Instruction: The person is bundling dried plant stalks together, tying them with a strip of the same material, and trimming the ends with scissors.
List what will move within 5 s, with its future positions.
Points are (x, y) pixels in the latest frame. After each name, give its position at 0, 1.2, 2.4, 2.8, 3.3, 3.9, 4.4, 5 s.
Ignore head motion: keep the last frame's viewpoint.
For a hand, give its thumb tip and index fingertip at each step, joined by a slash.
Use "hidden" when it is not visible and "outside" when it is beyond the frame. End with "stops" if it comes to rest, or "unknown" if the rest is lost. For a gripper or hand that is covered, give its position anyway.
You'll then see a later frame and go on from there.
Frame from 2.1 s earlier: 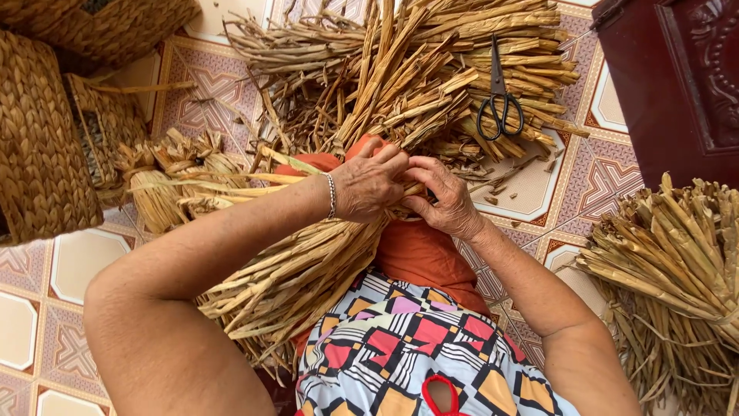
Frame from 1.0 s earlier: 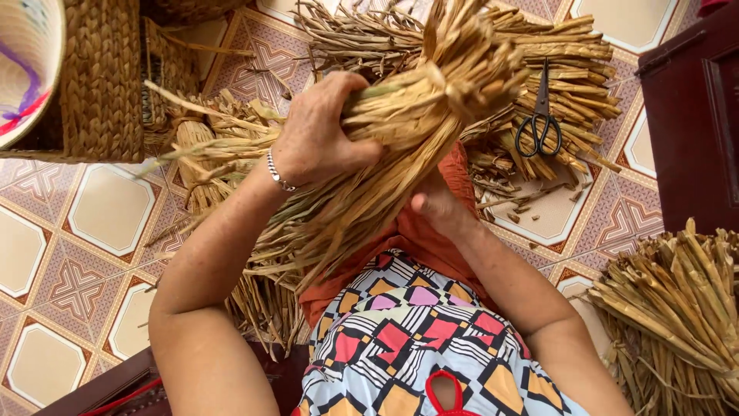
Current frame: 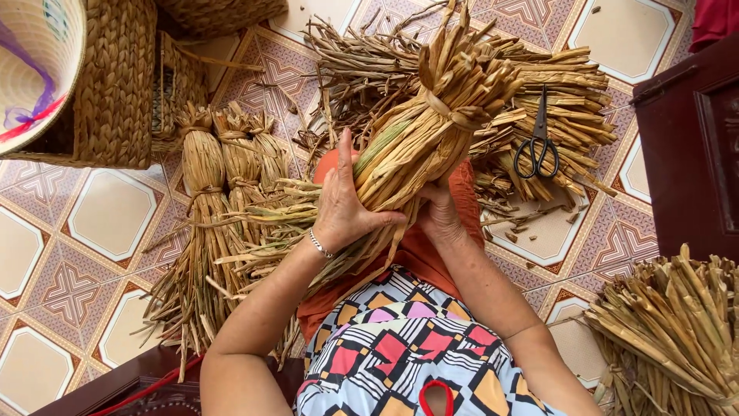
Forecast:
large tied bundle of dried stalks with green streaks: (387, 179) (346, 170) (326, 159) (361, 169) (370, 179) (382, 168) (376, 201) (384, 210)
flat dried tying strip: hidden hidden (657, 107) (600, 153) (529, 210) (443, 279) (416, 262) (394, 222)
left hand: (402, 227)/(342, 131) (372, 210)/(358, 179) (343, 191)/(332, 162) (358, 207)/(350, 154) (365, 207)/(367, 142) (380, 198)/(383, 143) (399, 218)/(399, 170) (399, 244)/(399, 174)
right hand: (419, 185)/(421, 152) (366, 199)/(393, 128) (695, 97)/outside (453, 120)/(439, 116) (407, 152)/(400, 144) (433, 252)/(408, 234) (403, 209)/(409, 202) (403, 198)/(408, 191)

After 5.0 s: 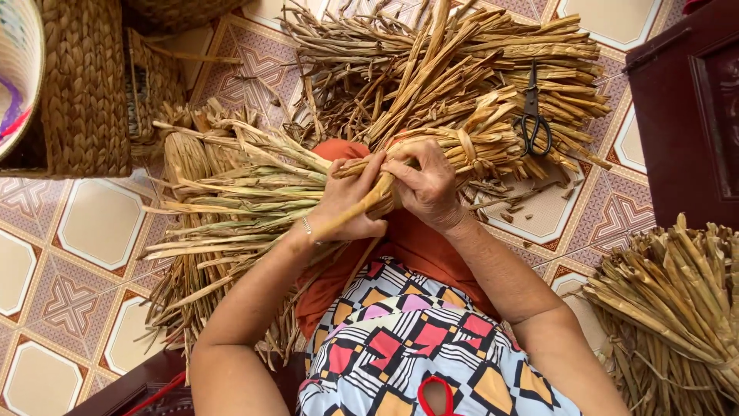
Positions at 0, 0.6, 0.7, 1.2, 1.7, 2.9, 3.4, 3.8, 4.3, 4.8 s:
large tied bundle of dried stalks with green streaks: (364, 183) (365, 194) (365, 198) (359, 201) (361, 202) (365, 204) stops
flat dried tying strip: (375, 194) (371, 184) (374, 161) (371, 167) (376, 168) (401, 176) (401, 188) (401, 189) (407, 202) (414, 186)
left hand: (382, 216)/(378, 145) (387, 137)/(386, 110) (387, 145)/(380, 113) (395, 178)/(390, 169) (392, 174)/(385, 173) (387, 196)/(398, 166) (399, 176)/(403, 162) (405, 170)/(400, 153) (399, 209)/(408, 183) (416, 192)/(414, 157)
right hand: (381, 168)/(386, 160) (387, 181)/(392, 174) (387, 180)/(394, 172) (396, 186)/(400, 142) (386, 177)/(389, 166) (410, 198)/(400, 190) (420, 167)/(434, 157) (405, 222)/(399, 208) (402, 170)/(406, 165) (426, 161)/(443, 151)

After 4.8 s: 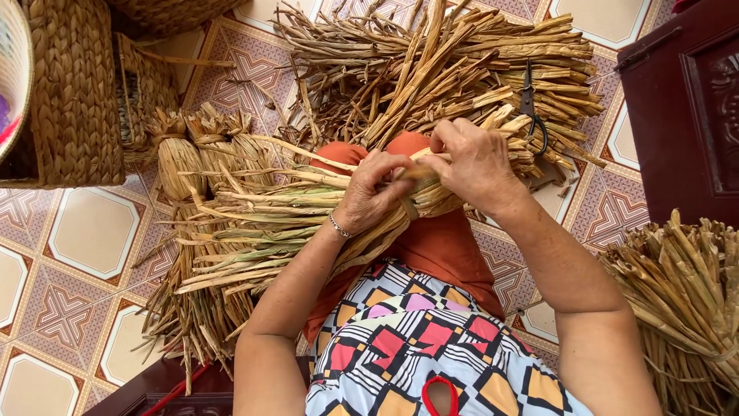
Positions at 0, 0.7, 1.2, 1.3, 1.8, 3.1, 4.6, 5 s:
large tied bundle of dried stalks with green streaks: (364, 206) (373, 184) (370, 180) (370, 176) (378, 166) (142, 298) (203, 225) (180, 213)
flat dried tying strip: (411, 185) (399, 157) (394, 153) (393, 148) (387, 129) (49, 293) (176, 194) (164, 185)
left hand: (413, 190)/(410, 156) (378, 128)/(375, 126) (401, 208)/(370, 135) (395, 201)/(369, 137) (394, 172)/(365, 130) (152, 296)/(19, 305) (212, 217)/(161, 207) (197, 211)/(148, 199)
right hand: (422, 159)/(439, 149) (409, 190)/(421, 171) (407, 181)/(415, 162) (406, 178)/(414, 159) (414, 149)/(412, 135) (353, 158)/(344, 150) (378, 171)/(376, 166) (434, 164)/(432, 163)

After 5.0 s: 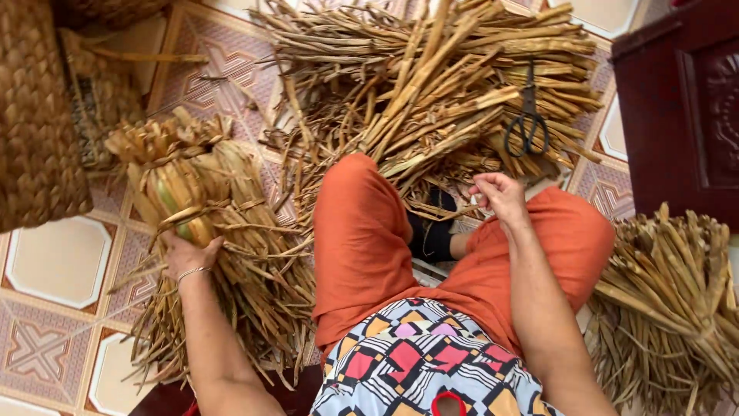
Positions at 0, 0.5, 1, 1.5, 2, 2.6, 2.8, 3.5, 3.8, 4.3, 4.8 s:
large tied bundle of dried stalks with green streaks: (196, 237) (199, 214) (207, 229) stops
flat dried tying strip: (185, 216) (193, 210) (201, 204) stops
black scissors: (528, 116) (528, 116) (531, 103) (531, 120) (535, 158) (535, 162) (515, 154) (501, 177) (487, 175) (486, 181) (538, 161)
handful of loose dried stalks: hidden (406, 96) (417, 64) (437, 86) (481, 149) (491, 165) (490, 157) (459, 146) (464, 148) (454, 145) (468, 152)
left hand: (221, 240)/(167, 232) (236, 169)/(214, 171) (415, 99)/(397, 79) (421, 114)/(420, 101) (460, 174)/(458, 158) (472, 155)/(476, 152) (491, 176)/(488, 158) (466, 147)/(463, 148) (470, 152)/(466, 155) (468, 151)/(465, 143) (474, 163)/(472, 149)
right hand: (479, 179)/(475, 178) (510, 140)/(513, 138) (525, 139)/(530, 123) (524, 119)/(538, 120) (523, 160)/(518, 143) (495, 175)/(501, 162) (481, 178)/(498, 158) (514, 187)/(492, 161) (488, 192)/(486, 163) (485, 187)/(484, 168) (504, 170)/(517, 150)

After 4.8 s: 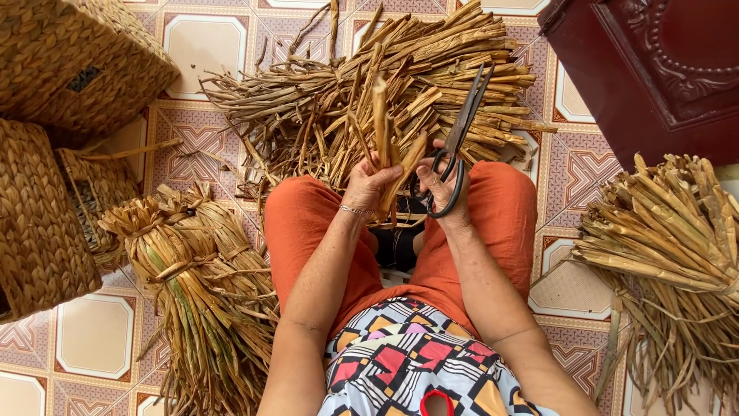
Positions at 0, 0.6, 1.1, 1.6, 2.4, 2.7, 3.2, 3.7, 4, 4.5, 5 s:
black scissors: (451, 150) (438, 151) (458, 150) (427, 166) (418, 176) (419, 172) (431, 173) (431, 161) (451, 149) (414, 176) (413, 177)
handful of loose dried stalks: (387, 159) (395, 162) (411, 157) (379, 159) (390, 166) (390, 165) (381, 156) (410, 160) (397, 162) (366, 160) (370, 163)
left hand: (398, 169)/(395, 155) (401, 168)/(401, 162) (413, 180)/(414, 165) (382, 159)/(387, 159) (388, 164)/(400, 172) (387, 162)/(395, 170) (388, 161)/(389, 154) (401, 178)/(395, 151) (409, 183)/(403, 159) (380, 156)/(382, 159) (386, 162)/(388, 162)
right hand: (419, 168)/(432, 145) (410, 173)/(428, 143) (427, 164)/(448, 138) (428, 171)/(423, 154) (416, 181)/(408, 165) (418, 176)/(407, 177) (417, 183)/(417, 167) (403, 175)/(424, 144) (421, 165)/(435, 145) (422, 176)/(408, 163) (411, 181)/(405, 180)

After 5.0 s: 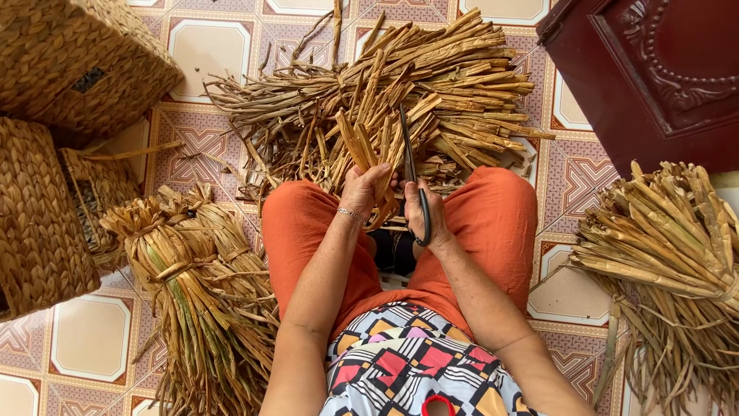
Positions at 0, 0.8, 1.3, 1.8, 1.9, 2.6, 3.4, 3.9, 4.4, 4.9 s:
black scissors: (412, 179) (460, 160) (431, 162) (424, 163) (424, 163) (447, 159) (439, 157) (431, 161) (414, 169) (420, 163)
handful of loose dried stalks: (369, 164) (346, 147) (362, 137) (378, 155) (379, 155) (334, 146) (368, 145) (374, 162) stops
left hand: (385, 163)/(388, 163) (354, 145)/(353, 135) (376, 121)/(376, 128) (395, 152)/(396, 150) (393, 153)/(395, 151) (347, 129)/(346, 131) (380, 140)/(377, 143) (393, 163)/(393, 161) (393, 155)/(397, 155) (389, 159)/(390, 157)
right hand: (410, 183)/(405, 181) (468, 157)/(442, 161) (433, 159)/(419, 164) (428, 163)/(415, 162) (426, 165)/(415, 163) (453, 155)/(427, 163) (442, 151)/(426, 156) (429, 159)/(421, 160) (411, 168)/(410, 174) (422, 162)/(411, 166)

